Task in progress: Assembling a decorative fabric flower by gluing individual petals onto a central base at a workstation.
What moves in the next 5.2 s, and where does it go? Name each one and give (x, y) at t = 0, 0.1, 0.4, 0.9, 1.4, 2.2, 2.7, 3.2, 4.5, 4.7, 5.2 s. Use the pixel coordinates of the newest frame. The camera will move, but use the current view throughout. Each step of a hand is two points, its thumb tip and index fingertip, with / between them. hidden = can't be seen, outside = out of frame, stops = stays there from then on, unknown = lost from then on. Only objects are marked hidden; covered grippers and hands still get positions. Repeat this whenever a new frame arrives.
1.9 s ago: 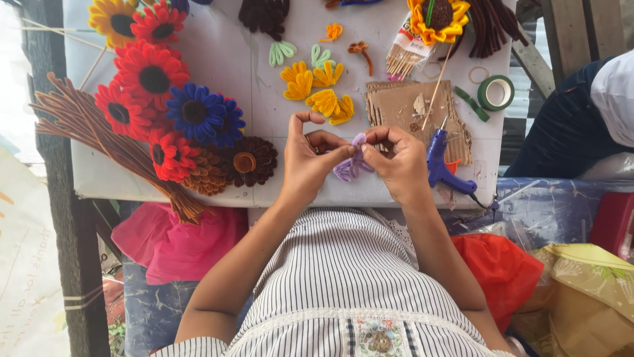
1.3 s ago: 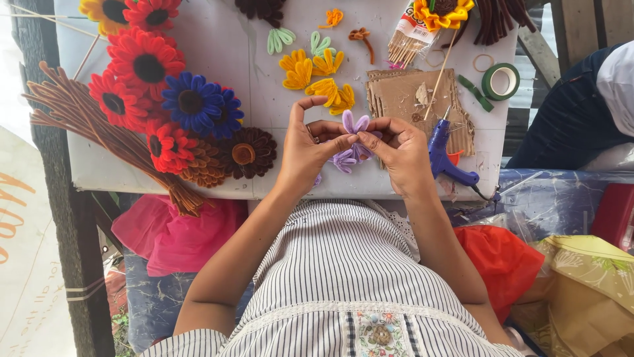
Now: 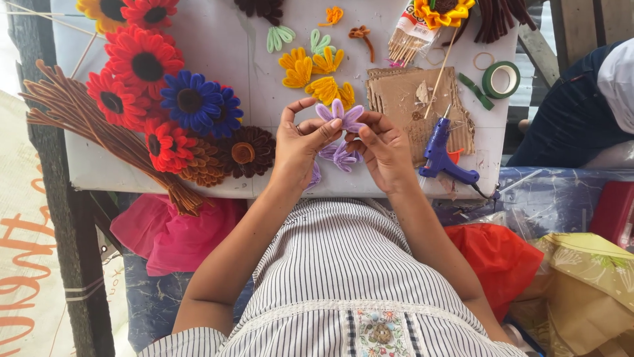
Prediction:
purple pipe-cleaner petal cluster: (340, 116) (343, 120) (345, 127) (350, 132) (352, 136) (355, 140) (353, 137) (350, 130) (370, 118) stops
purple pipe-cleaner petal cluster: (346, 160) (346, 160) (346, 160) (346, 160) (346, 160) (346, 160) (346, 160) (346, 160) (357, 138) (356, 136) (349, 133)
left hand: (338, 121)/(314, 102) (343, 126)/(316, 102) (348, 138)/(323, 101) (352, 140)/(331, 101) (353, 142)/(333, 100) (353, 150)/(336, 111) (349, 145)/(336, 116) (354, 143)/(333, 105) (348, 136)/(339, 118) (349, 138)/(340, 117) (354, 157)/(345, 123)
right hand: (363, 129)/(357, 119) (357, 129)/(358, 123) (350, 132)/(355, 129) (343, 128)/(353, 118) (343, 121)/(355, 124) (362, 115)/(361, 123) (370, 117)/(358, 111) (370, 122)/(371, 126) (363, 140)/(364, 126) (367, 138)/(362, 124) (361, 137)/(370, 111)

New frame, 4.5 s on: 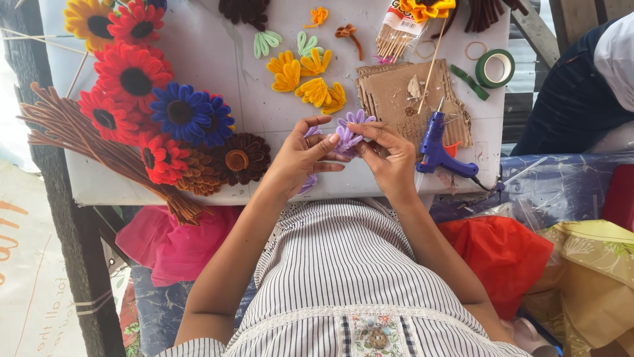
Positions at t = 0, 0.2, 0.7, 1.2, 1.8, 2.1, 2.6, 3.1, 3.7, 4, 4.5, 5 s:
purple pipe-cleaner petal cluster: (346, 139) (345, 136) (337, 134) (336, 132) (335, 127) (334, 123) (332, 130) (331, 130) (333, 130) (336, 129) (343, 133) (344, 129)
left hand: (337, 137)/(329, 119) (339, 139)/(329, 118) (345, 158)/(333, 124) (344, 144)/(332, 127) (340, 139)/(320, 118) (340, 133)/(321, 116) (346, 141)/(328, 119) (341, 135)/(309, 119) (340, 133)/(311, 126) (343, 137)/(317, 117) (346, 144)/(326, 114) (348, 136)/(319, 119)
right hand: (353, 140)/(352, 126) (357, 137)/(350, 124) (351, 137)/(358, 110) (352, 133)/(354, 128) (363, 107)/(379, 81) (358, 123)/(360, 119) (347, 133)/(350, 129) (340, 134)/(347, 130) (344, 139)/(351, 136) (359, 132)/(354, 132) (353, 139)/(354, 135) (353, 137)/(358, 133)

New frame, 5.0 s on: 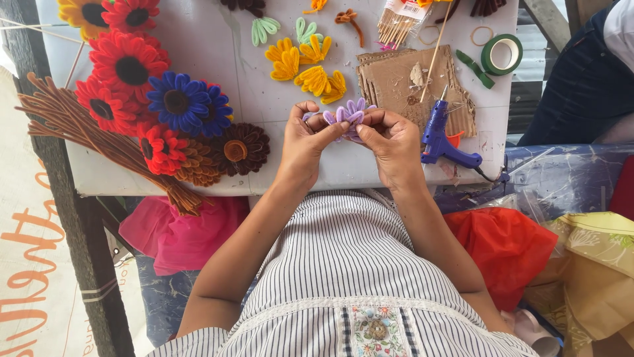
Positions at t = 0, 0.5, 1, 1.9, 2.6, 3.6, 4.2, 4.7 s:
purple pipe-cleaner petal cluster: (343, 118) (349, 122) (348, 121) (349, 127) (351, 125) (354, 131) (339, 115) (346, 127)
left hand: (347, 125)/(317, 108) (349, 135)/(326, 97) (343, 132)/(319, 97) (351, 142)/(327, 100) (352, 144)/(330, 98) (344, 134)/(322, 95) (327, 116)/(300, 100) (342, 138)/(314, 99)

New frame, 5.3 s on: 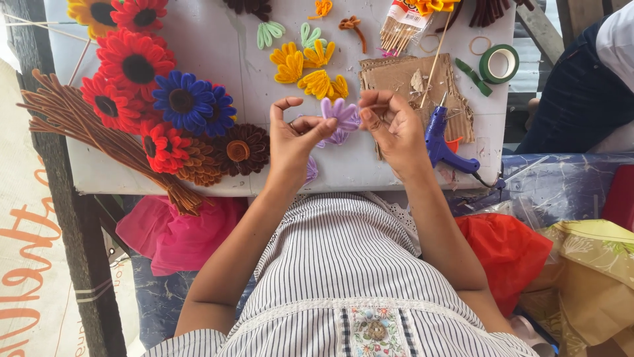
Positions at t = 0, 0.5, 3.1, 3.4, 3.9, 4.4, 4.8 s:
purple pipe-cleaner petal cluster: (338, 113) (333, 118) (343, 125) (343, 124) (354, 132) (355, 132) (349, 129)
left hand: (332, 121)/(300, 100) (332, 125)/(299, 96) (342, 137)/(330, 114) (343, 133)/(336, 124) (359, 144)/(352, 136) (360, 146)/(345, 120) (352, 142)/(332, 113)
right hand: (359, 108)/(361, 99) (346, 136)/(354, 123) outside/(614, 170) (574, 172)/(552, 150) (360, 131)/(366, 128) (360, 122)/(365, 126) (358, 117)/(364, 121)

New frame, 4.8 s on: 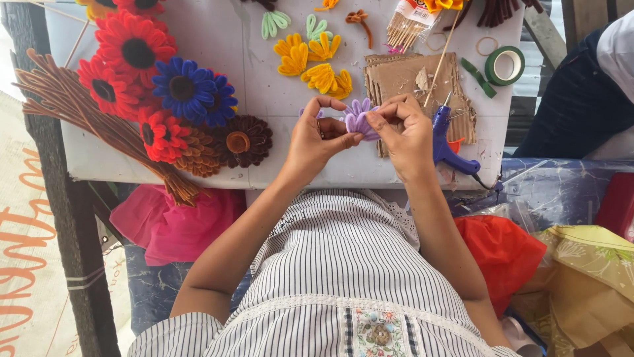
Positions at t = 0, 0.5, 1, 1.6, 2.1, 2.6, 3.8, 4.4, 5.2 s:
purple pipe-cleaner petal cluster: (360, 124) (345, 98) (361, 105) stops
purple pipe-cleaner petal cluster: hidden (338, 129) (343, 126) (349, 122) (351, 124) (353, 132) (363, 128) (364, 129) (360, 139)
left hand: (360, 138)/(342, 108) (347, 109)/(332, 90) (338, 142)/(345, 103) (356, 131)/(343, 94) (359, 133)/(340, 99) (362, 145)/(352, 103) (359, 138)/(342, 96) (358, 137)/(338, 102) (351, 133)/(333, 98)
right hand: (368, 113)/(374, 117) (433, 105)/(425, 102) (401, 136)/(398, 132) (364, 129)/(365, 127) (365, 134)/(369, 131) (364, 135)/(364, 128) (363, 133)/(367, 126) (360, 132)/(364, 124) (358, 133)/(364, 126)

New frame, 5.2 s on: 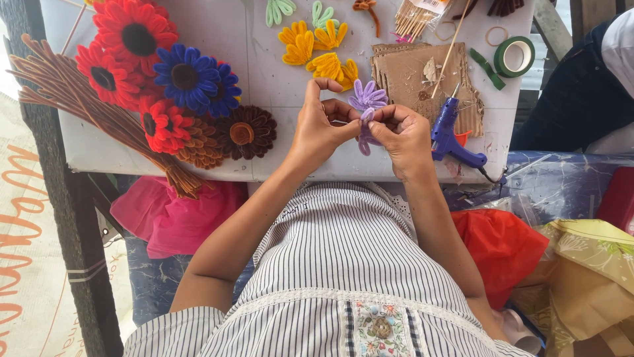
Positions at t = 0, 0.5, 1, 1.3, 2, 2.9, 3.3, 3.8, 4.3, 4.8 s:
purple pipe-cleaner petal cluster: (367, 131) (364, 132) (364, 119) (367, 122) (364, 112) (357, 109) (358, 120) (369, 125) (365, 125) (359, 124)
left hand: (357, 125)/(340, 88) (366, 135)/(351, 88) (362, 124)/(338, 92) (366, 135)/(343, 91) (363, 124)/(339, 85) (362, 122)/(336, 81) (365, 135)/(347, 94) (358, 136)/(350, 92) (363, 142)/(349, 96) (362, 139)/(348, 93)
right hand: (364, 125)/(371, 118) (361, 116)/(368, 115) (371, 110)/(377, 113) (369, 110)/(376, 113) (375, 103)/(382, 107) (382, 106)/(386, 112) (373, 105)/(380, 115) (344, 122)/(356, 116) (369, 112)/(370, 112) (370, 117)/(374, 113)

